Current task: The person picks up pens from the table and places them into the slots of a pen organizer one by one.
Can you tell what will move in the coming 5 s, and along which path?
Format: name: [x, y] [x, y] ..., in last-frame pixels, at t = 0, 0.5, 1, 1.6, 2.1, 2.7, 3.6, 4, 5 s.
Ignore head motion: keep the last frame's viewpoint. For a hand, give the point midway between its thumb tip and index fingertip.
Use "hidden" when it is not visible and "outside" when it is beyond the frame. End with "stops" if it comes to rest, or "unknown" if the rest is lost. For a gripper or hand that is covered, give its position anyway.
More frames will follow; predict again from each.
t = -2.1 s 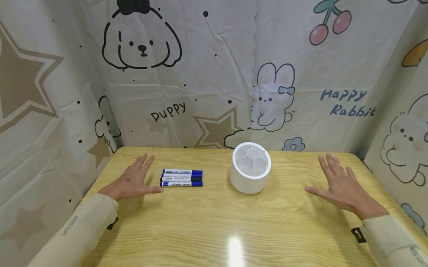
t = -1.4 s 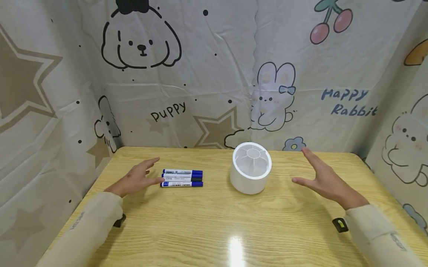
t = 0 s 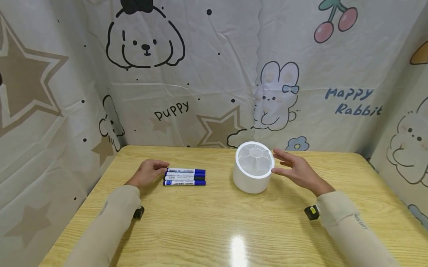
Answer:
white marker with blue cap: [186, 171] [186, 170] [186, 170] [187, 161] [197, 151] [208, 146] [226, 138] [232, 137] [258, 144]
left hand: [169, 166] [170, 167] [170, 167] [170, 155] [178, 145] [187, 138] [205, 128] [212, 127] [231, 131]

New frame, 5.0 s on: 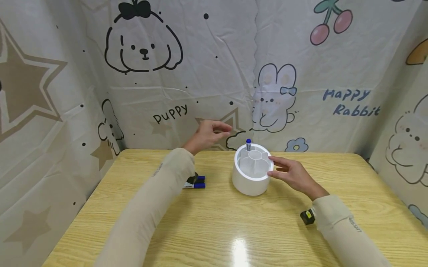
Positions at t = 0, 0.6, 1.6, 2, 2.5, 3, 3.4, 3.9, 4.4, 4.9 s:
white marker with blue cap: [201, 177] [201, 177] [201, 177] [201, 177] [201, 177] [179, 175] [179, 172] [180, 166] [184, 162] [192, 151]
left hand: [229, 133] [206, 142] [178, 165] [173, 171] [169, 173] [169, 174] [170, 166] [172, 156] [176, 150] [181, 142]

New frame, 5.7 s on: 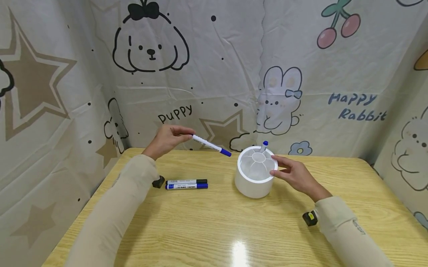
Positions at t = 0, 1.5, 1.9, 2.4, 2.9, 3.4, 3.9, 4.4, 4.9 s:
white marker with blue cap: [212, 145] [228, 142] [234, 144] [236, 146] [240, 149] [249, 149] stops
left hand: [194, 136] [212, 130] [219, 131] [226, 134] [234, 135] [220, 145] [205, 154] [193, 161] [184, 169]

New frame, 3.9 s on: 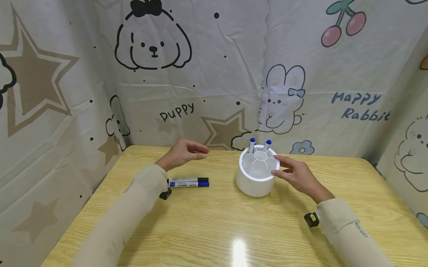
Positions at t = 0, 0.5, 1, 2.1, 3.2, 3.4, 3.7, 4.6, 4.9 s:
white marker with black cap: [189, 179] [189, 179] [189, 179] [188, 179] [189, 174] [189, 171] [188, 169] [195, 157] [199, 155]
left hand: [207, 153] [195, 160] [186, 167] [172, 175] [173, 169] [172, 164] [173, 158] [181, 145] [184, 142]

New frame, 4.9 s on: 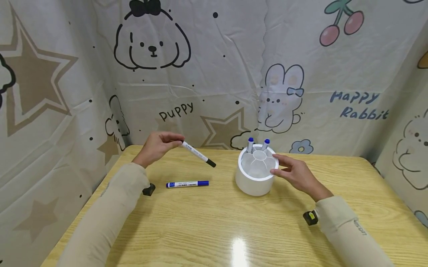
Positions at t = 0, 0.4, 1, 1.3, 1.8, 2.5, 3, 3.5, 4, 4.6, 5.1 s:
white marker with black cap: [199, 154] [204, 152] [213, 149] [218, 149] [227, 149] [234, 153] [238, 157] stops
left hand: [184, 141] [189, 139] [197, 135] [202, 134] [212, 133] [224, 137] [230, 141] [224, 145] [209, 151] [196, 162] [188, 169]

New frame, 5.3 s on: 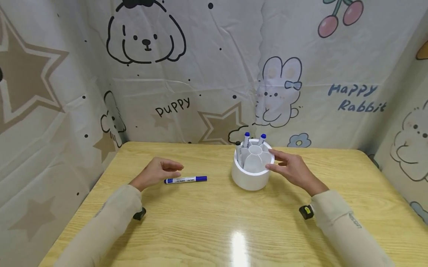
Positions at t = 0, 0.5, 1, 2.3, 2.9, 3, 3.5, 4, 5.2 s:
white marker with blue cap and blue label: [186, 179] [186, 179] [183, 179] [194, 173] [205, 170] [207, 169] [217, 164] [228, 160] [246, 162]
left hand: [183, 169] [177, 174] [173, 180] [185, 162] [194, 157] [196, 155] [204, 150] [215, 146] [239, 147]

